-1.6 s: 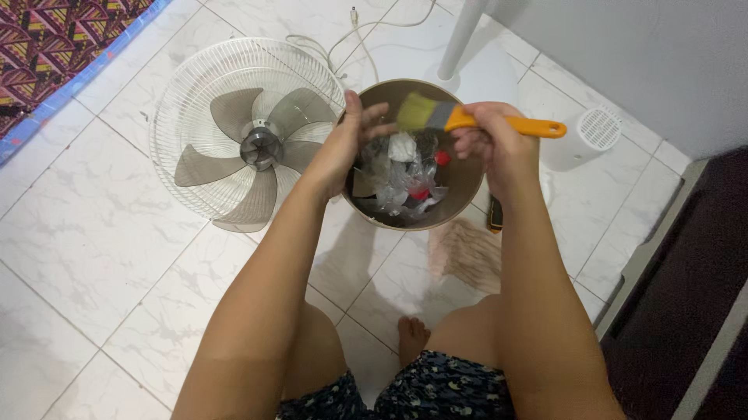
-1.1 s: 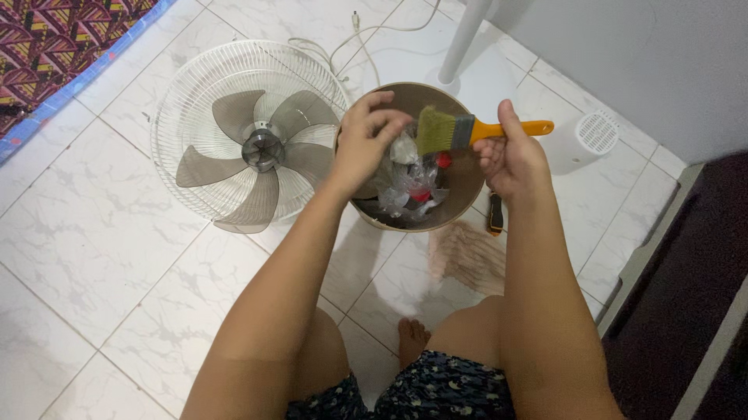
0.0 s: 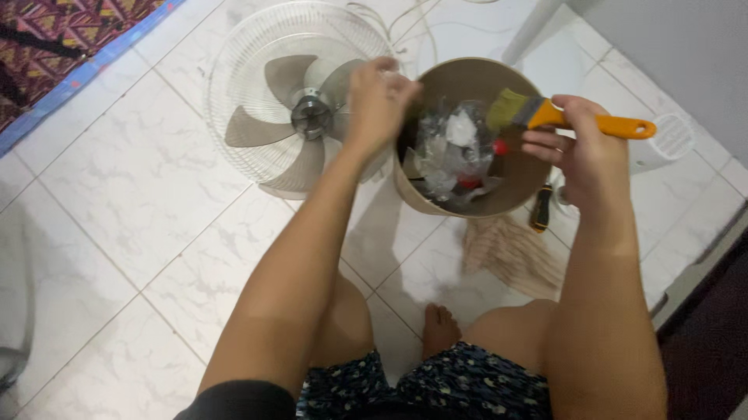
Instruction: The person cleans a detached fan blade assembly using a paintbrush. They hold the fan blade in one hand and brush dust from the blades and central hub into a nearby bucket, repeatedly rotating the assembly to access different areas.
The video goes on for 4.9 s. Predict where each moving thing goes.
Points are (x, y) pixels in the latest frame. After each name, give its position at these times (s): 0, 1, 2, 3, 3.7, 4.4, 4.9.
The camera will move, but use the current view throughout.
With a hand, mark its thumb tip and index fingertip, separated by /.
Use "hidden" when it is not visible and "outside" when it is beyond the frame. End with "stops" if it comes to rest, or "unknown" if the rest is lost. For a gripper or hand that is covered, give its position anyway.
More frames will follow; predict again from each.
orange-handled paintbrush: (566, 118) (580, 131) (598, 127) (528, 159) (528, 141) (550, 136) (569, 107)
translucent gray fan blade assembly: (312, 118) (318, 111) (495, 22) outside (493, 16) (457, 53) (467, 42)
left hand: (418, 104)/(408, 86) (313, 116)/(315, 122) (445, 54)/(457, 81) (416, 38)/(426, 44) (465, 78)/(458, 81) (422, 77)/(418, 86) (439, 74)/(435, 82)
right hand: (577, 101)/(557, 100) (578, 121)/(564, 114) (579, 116)/(590, 102) (511, 146)/(513, 151) (507, 125)/(508, 117) (528, 128)/(526, 121) (557, 92)/(553, 78)

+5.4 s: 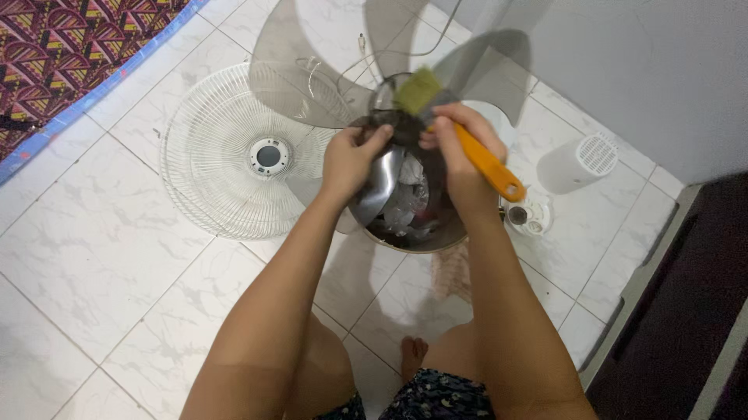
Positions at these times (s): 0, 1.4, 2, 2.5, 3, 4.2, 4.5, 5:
orange-handled paintbrush: (458, 132) (485, 143) (458, 148) (448, 168) (486, 172) (500, 158) (459, 145) (458, 161)
translucent gray fan blade assembly: (402, 105) (390, 94) (376, 81) (350, 72) (326, 68) (319, 67) (345, 72) (320, 65)
left hand: (390, 129)/(381, 139) (377, 119)/(373, 128) (361, 107)/(365, 118) (333, 96)/(345, 106) (316, 92)/(321, 101) (309, 90)/(316, 99) (330, 97)/(338, 108) (306, 90)/(320, 95)
right hand: (446, 128)/(442, 119) (469, 131)/(465, 124) (444, 139)/(440, 134) (435, 162)/(430, 158) (477, 170)/(472, 170) (484, 151)/(479, 149) (443, 140)/(440, 132) (440, 160)/(438, 159)

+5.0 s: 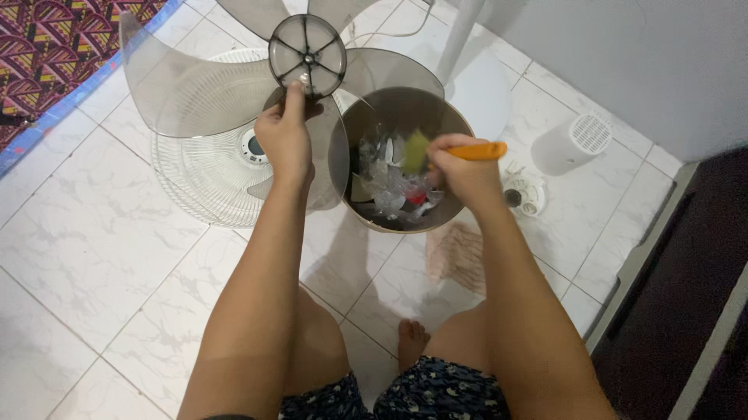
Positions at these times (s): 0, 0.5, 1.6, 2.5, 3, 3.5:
orange-handled paintbrush: (451, 152) (492, 145) (515, 146) (442, 140) (495, 118) (466, 106)
translucent gray fan blade assembly: (307, 57) (321, 64) (359, 68) (379, 81) (394, 91) (391, 86)
left hand: (294, 83)/(309, 88) (306, 90)/(321, 97) (345, 95)/(357, 108) (362, 107)/(371, 117) (378, 114)/(379, 127) (376, 113)/(379, 123)
right hand: (432, 150)/(431, 150) (479, 125)/(472, 130) (496, 127)/(490, 124) (429, 129)/(427, 123) (480, 101)/(474, 94) (449, 101)/(443, 95)

